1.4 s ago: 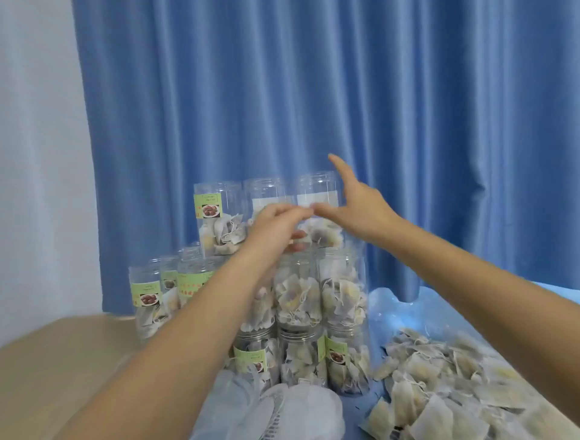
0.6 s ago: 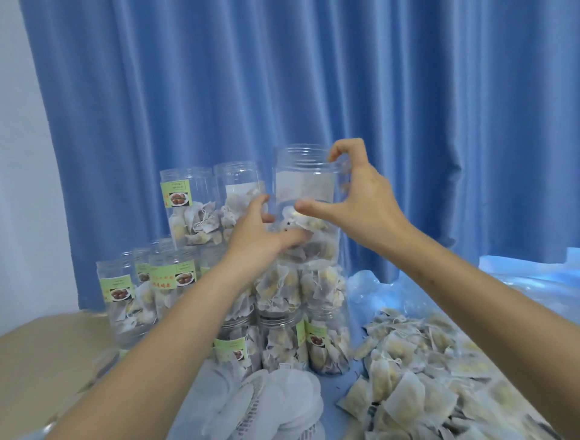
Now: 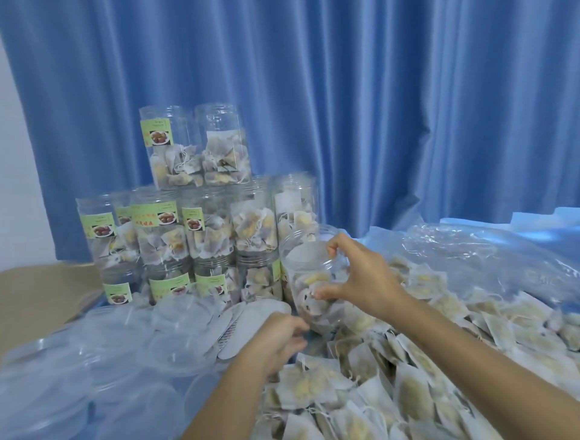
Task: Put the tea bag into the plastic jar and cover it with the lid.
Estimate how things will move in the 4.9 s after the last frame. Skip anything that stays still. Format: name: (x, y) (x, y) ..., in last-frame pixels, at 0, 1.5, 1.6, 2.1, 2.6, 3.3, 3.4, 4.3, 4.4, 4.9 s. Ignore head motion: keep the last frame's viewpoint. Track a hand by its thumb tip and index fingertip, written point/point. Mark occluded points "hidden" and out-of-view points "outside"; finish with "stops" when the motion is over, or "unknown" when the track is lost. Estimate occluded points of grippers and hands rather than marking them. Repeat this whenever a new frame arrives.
clear plastic jar of tea bags: (314, 279) (288, 296) (288, 294) (260, 311) stops
round white seal liner: hidden hidden hidden hidden (253, 289) (244, 263) (242, 266) (255, 265) (260, 260) (246, 294)
clear plastic lid: (184, 313) (184, 313) (184, 313) (184, 313) (184, 313) (184, 313) (178, 311) (200, 299) (213, 300) (249, 325)
white tea bag: hidden (323, 323) (325, 320) (294, 309) hidden hidden hidden hidden hidden hidden
left hand: (305, 332)/(310, 326) (300, 313)/(274, 305) (301, 315)/(274, 305) (286, 321)/(283, 334) (238, 290)/(244, 285) (208, 327)/(194, 305) (206, 333)/(178, 317) (193, 304)/(186, 277) (191, 309)/(186, 287) (215, 278)/(221, 286)
right hand: (311, 297)/(333, 261) (323, 321)/(320, 314) (330, 310)/(324, 303) (289, 262)/(290, 271) (248, 280)/(259, 272) (266, 267)/(267, 244) (265, 271)/(262, 253) (277, 270)/(274, 256) (283, 264)/(279, 250) (263, 274)/(252, 263)

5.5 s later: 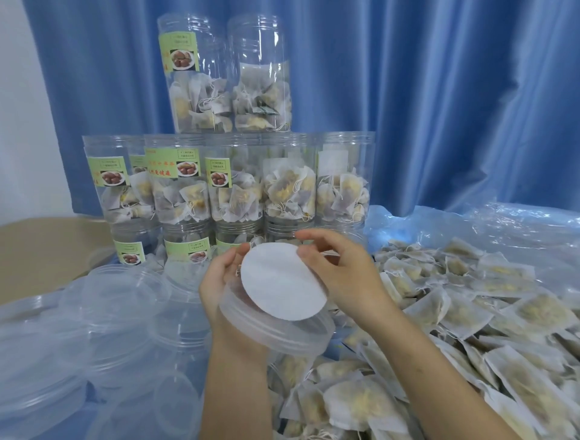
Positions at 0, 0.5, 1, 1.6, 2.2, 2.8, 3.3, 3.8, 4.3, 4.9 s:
clear plastic jar of tea bags: (326, 300) (326, 300) (326, 300) (326, 300) (331, 282) (333, 240) (312, 264) (303, 256) (323, 218) (230, 210)
round white seal liner: (283, 281) (274, 311) (294, 252) (328, 221) (338, 240) (399, 212) (379, 255) (372, 247) (379, 170) (215, 114)
clear plastic lid: (275, 316) (271, 317) (292, 253) (331, 224) (342, 245) (383, 216) (358, 258) (354, 247) (353, 185) (253, 161)
left hand: (242, 242)/(251, 249) (206, 256)/(225, 255) (266, 227)/(276, 230) (273, 242)/(283, 239) (288, 255)/(291, 252) (297, 232)/(300, 232) (273, 245)/(288, 248) (264, 247)/(267, 238) (278, 208)/(292, 213) (219, 223)/(220, 173)
right hand: (295, 245)/(288, 236) (257, 304)/(252, 305) (307, 234)/(297, 214) (313, 226)/(312, 203) (316, 263)/(320, 221) (385, 213)/(379, 180) (383, 299)/(359, 220) (368, 229)/(359, 194) (354, 187)/(400, 139) (162, 157)/(217, 138)

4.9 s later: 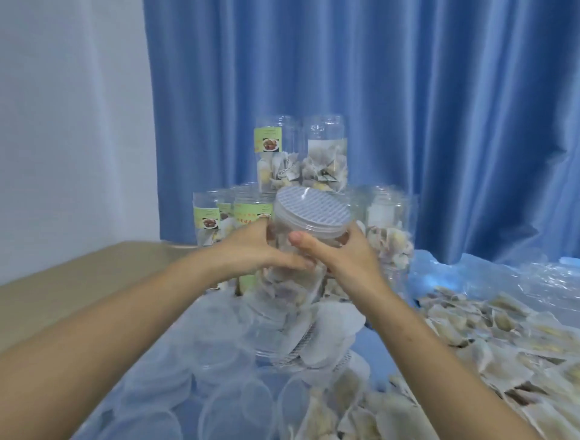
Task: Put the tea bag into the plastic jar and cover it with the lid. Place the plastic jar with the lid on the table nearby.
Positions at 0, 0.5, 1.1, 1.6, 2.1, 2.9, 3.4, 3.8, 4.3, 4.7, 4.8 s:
clear plastic jar of tea bags: (297, 254) (140, 259) (139, 300) (126, 231) stops
clear plastic jar of tea bags: (324, 153) (324, 153) (324, 153) (324, 153) (324, 153) (332, 152) (361, 141) (413, 274) (405, 335) (390, 332) (381, 334)
round white seal liner: (313, 206) (89, 216) (90, 256) (81, 220) hidden hidden hidden hidden hidden hidden hidden
clear plastic lid: (313, 210) (148, 216) (142, 263) (124, 214) stops
left hand: (312, 278)/(309, 240) (82, 267)/(73, 246) (93, 293)/(78, 275) (99, 287)/(77, 254) (180, 235)/(184, 214) (326, 174)/(309, 156) (346, 169)/(318, 144) (384, 290)/(378, 267) (381, 350)/(390, 325) (379, 341)/(368, 322) (373, 342)/(361, 325)
right hand: (287, 238)/(308, 215) (63, 256)/(103, 235) (65, 286)/(102, 268) (116, 276)/(132, 259) (175, 223)/(175, 212) (314, 162)/(351, 155) (353, 161)/(394, 127) (407, 271)/(411, 234) (385, 321)/(400, 300) (382, 344)/(389, 314) (388, 351)/(399, 335)

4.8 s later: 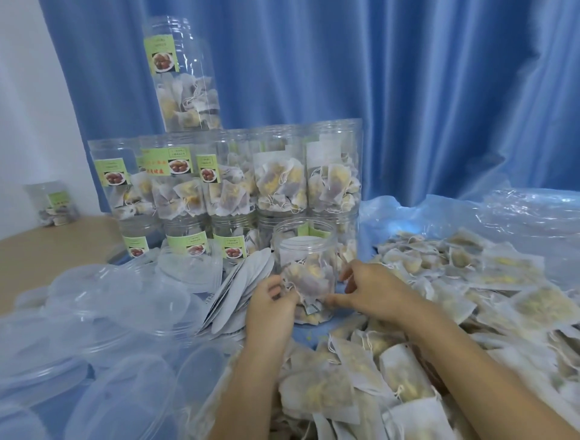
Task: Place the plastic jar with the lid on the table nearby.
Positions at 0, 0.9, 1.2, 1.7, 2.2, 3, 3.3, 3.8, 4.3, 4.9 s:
round white seal liner: hidden hidden hidden hidden (231, 285) (233, 266) (247, 224) (234, 242) (197, 242) (253, 211)
clear plastic lid: hidden hidden hidden (179, 280) (163, 279) (173, 258) (176, 254) (219, 253) (201, 241) (256, 211)
left hand: (300, 293)/(291, 276) (215, 268)/(223, 254) (200, 275)/(201, 263) (195, 310)/(184, 300) (184, 263)/(179, 270) (111, 259)/(146, 264) (132, 258)/(170, 257) (226, 243)/(237, 235) (127, 223)/(167, 230) (222, 203)/(252, 195)
right hand: (320, 301)/(336, 283) (285, 223)/(285, 211) (209, 303)/(212, 274) (223, 296)/(223, 290) (243, 278)/(234, 270) (243, 256)/(235, 247) (277, 201)/(269, 196) (242, 224)/(231, 218) (242, 186)/(196, 217) (215, 250)/(233, 170)

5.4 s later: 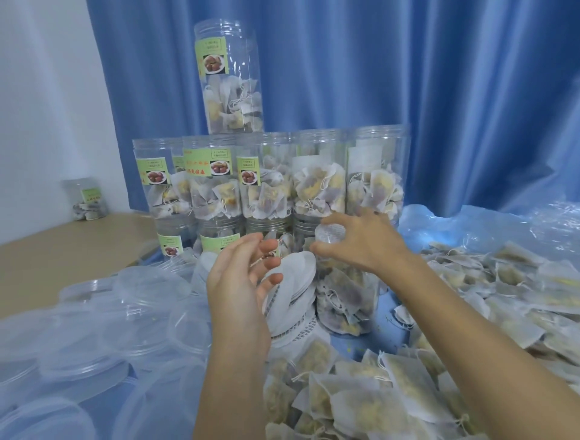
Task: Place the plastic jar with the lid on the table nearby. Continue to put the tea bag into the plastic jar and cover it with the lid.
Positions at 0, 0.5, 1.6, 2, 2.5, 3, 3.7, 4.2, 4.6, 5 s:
clear plastic jar of tea bags: (347, 286) (370, 295) (295, 253) (288, 242) (292, 230) (271, 182) (23, 244) (86, 274) (116, 194) (116, 194)
round white seal liner: (333, 233) (370, 242) (364, 239) (364, 227) (347, 194) (305, 144) outside outside hidden hidden
clear plastic lid: (333, 235) (363, 242) (348, 233) (343, 221) (326, 195) (298, 167) (31, 204) (78, 233) (111, 178) (111, 178)
left hand: (259, 236)/(264, 234) (273, 237)/(280, 236) (254, 236)/(263, 241) (255, 231)/(236, 225) (247, 231)/(255, 226) (310, 226)/(282, 171) outside outside (10, 241)/(10, 222) (46, 190)/(61, 174)
right hand: (310, 244)/(321, 217) (348, 269)/(344, 217) (381, 287)/(347, 209) (368, 226)/(353, 169) (355, 244)/(364, 165) (261, 201)/(317, 121) outside outside/(25, 215) (12, 232)/(33, 226) (27, 170)/(15, 182)

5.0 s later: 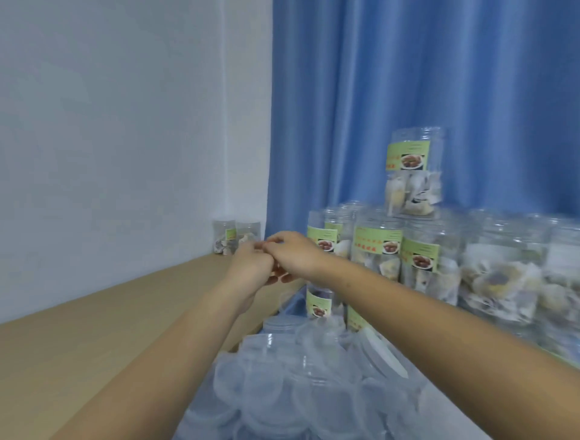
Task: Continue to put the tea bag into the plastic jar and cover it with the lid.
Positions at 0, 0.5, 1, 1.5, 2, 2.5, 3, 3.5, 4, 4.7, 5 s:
clear plastic jar of tea bags: (414, 171) (414, 171) (411, 169) (492, 205) outside (579, 438) outside stops
round white seal liner: hidden hidden hidden hidden hidden hidden hidden hidden (500, 419) (477, 405) (509, 352)
clear plastic lid: hidden hidden hidden hidden hidden hidden hidden hidden (395, 438) (356, 423) (424, 385)
left hand: (271, 260)/(279, 247) (438, 190)/(406, 187) (432, 187)/(373, 166) (521, 202)/(461, 183) outside outside/(560, 426) outside (549, 412)/(557, 418) (442, 371)/(456, 375) (383, 402)/(354, 378) (382, 351)/(372, 344)
right hand: (264, 244)/(256, 253) (435, 176)/(428, 175) (420, 176)/(442, 158) (517, 184)/(515, 175) outside outside outside outside (516, 385)/(501, 361) (494, 410)/(497, 399) (528, 362)/(527, 364)

